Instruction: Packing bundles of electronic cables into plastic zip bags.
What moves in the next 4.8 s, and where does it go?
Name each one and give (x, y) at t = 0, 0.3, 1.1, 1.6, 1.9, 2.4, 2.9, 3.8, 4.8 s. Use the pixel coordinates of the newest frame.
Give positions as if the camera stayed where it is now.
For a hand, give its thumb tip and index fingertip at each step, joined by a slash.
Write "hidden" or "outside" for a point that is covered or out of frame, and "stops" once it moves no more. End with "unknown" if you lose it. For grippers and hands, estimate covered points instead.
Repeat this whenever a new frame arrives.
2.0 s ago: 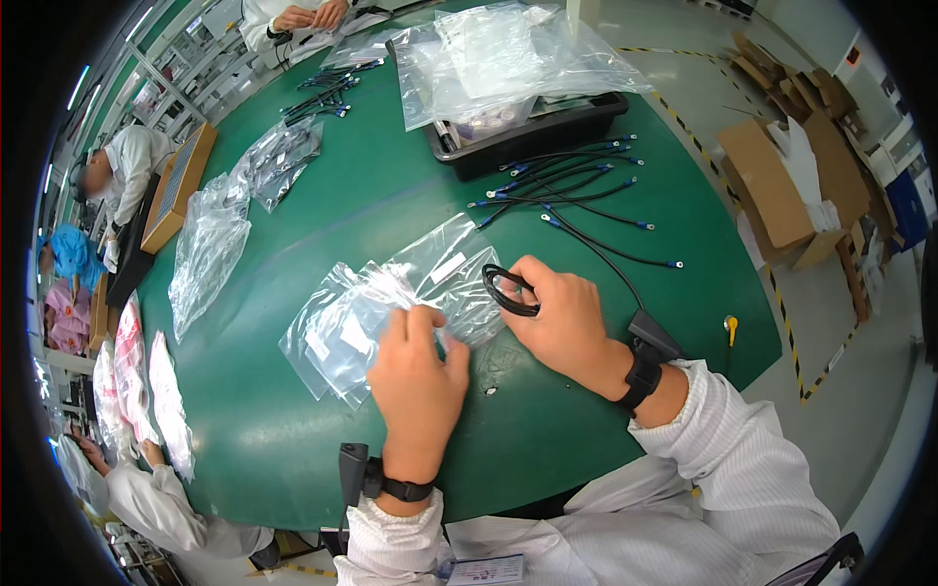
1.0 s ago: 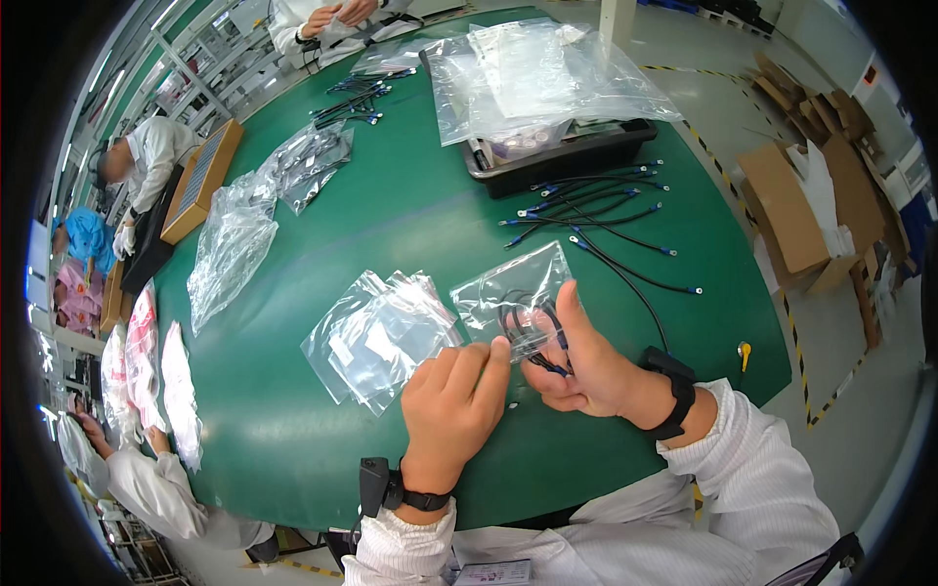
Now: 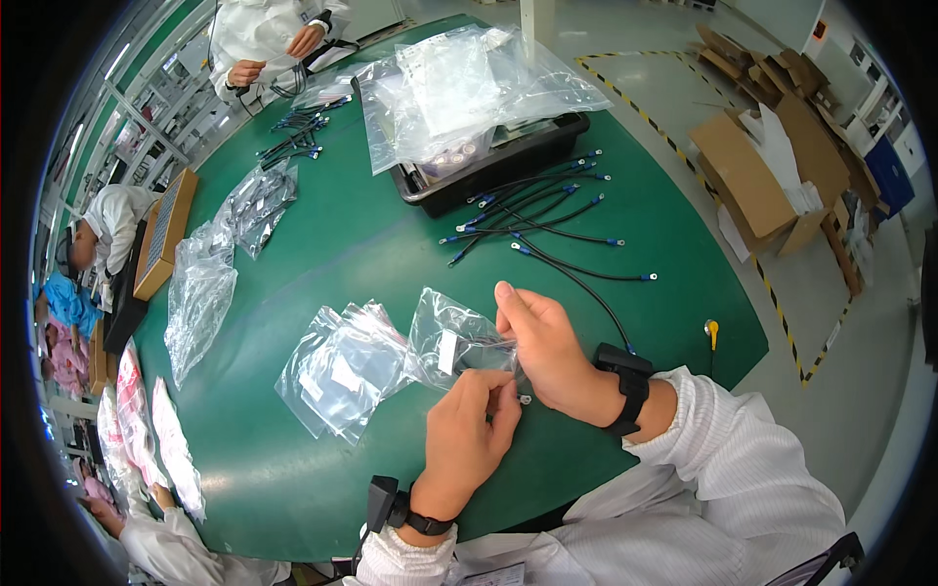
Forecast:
coiled black cable: (481, 353) (482, 373) (454, 375) (471, 381) (469, 381) (462, 395) (441, 385) (457, 387) (436, 396)
clear zip bag with white label: (462, 343) (459, 368) (442, 366) (461, 395) (464, 391) (469, 398) (445, 389) (460, 394) (436, 384)
left hand: (512, 390)/(505, 383) (485, 379)/(477, 376) (408, 348)/(399, 325) (427, 350)/(447, 341) (423, 354)/(430, 361) (435, 372)/(432, 335) (385, 361)/(405, 353) (371, 348)/(406, 321) (385, 382)/(369, 378)
right hand: (507, 288)/(504, 330) (504, 300)/(483, 325) (471, 361)/(482, 344) (486, 383)/(459, 358) (485, 366)/(454, 339) (507, 386)/(469, 393) (487, 369)/(484, 364) (491, 339)/(487, 336) (473, 355)/(470, 339)

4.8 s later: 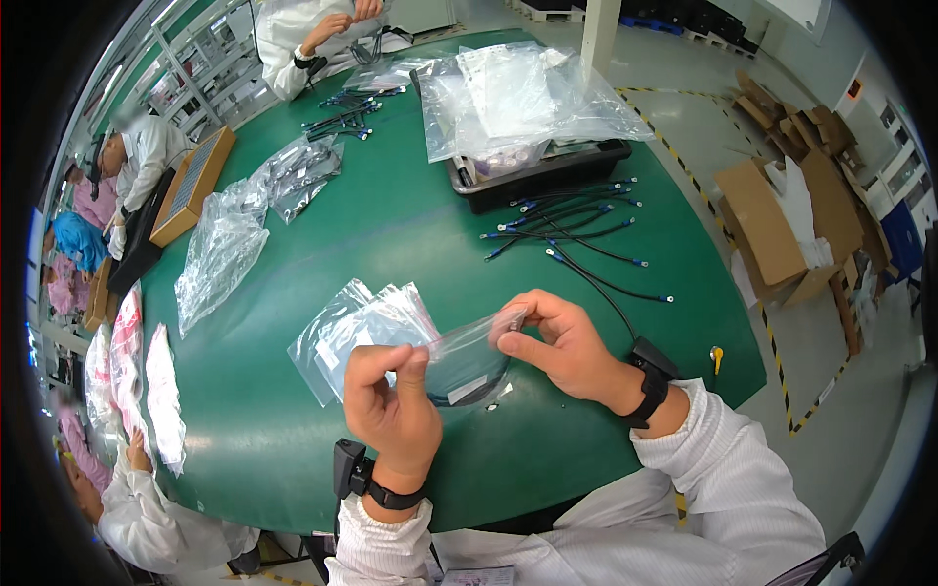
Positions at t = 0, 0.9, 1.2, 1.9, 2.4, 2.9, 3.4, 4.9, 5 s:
coiled black cable: (466, 375) (494, 370) (507, 384) (517, 381) (511, 394) (515, 400) (515, 409) (529, 395) (536, 384)
clear zip bag with white label: (467, 363) (489, 355) (505, 361) (513, 367) (509, 380) (512, 390) (513, 401) (526, 388) (532, 374)
left hand: (419, 353)/(406, 346) (415, 339)/(411, 349) (433, 330)/(429, 339) (460, 346)/(453, 345) (469, 348)/(463, 351) (471, 353)/(466, 359) (479, 355)/(474, 360) (495, 360)/(488, 361) (493, 355)/(486, 356)
right hand: (505, 343)/(504, 328) (502, 302)/(500, 313) (502, 295)/(504, 313) (511, 309)/(510, 323) (507, 322)/(507, 337) (502, 335)/(502, 350) (498, 347)/(498, 361) (519, 328)/(522, 335) (534, 309)/(534, 317)

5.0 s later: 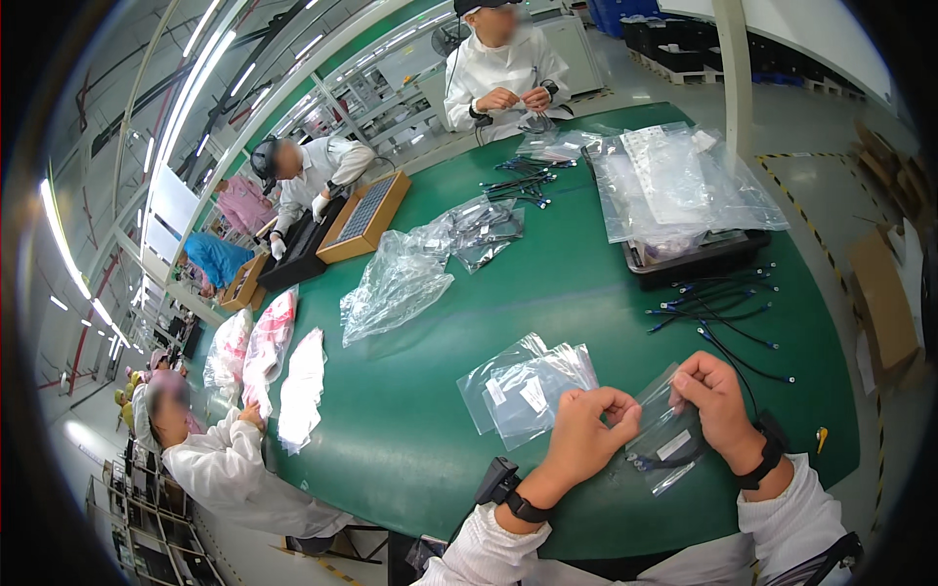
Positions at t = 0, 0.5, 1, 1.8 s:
coiled black cable: (667, 442) (632, 435) hidden hidden
clear zip bag with white label: (665, 434) (628, 425) hidden hidden
left hand: (638, 414)/(631, 414) (604, 440)/(601, 439) outside (650, 396)/(641, 398)
right hand: (677, 378)/(676, 386) (708, 335)/(711, 328) (724, 361)/(735, 312) (729, 352)/(737, 344)

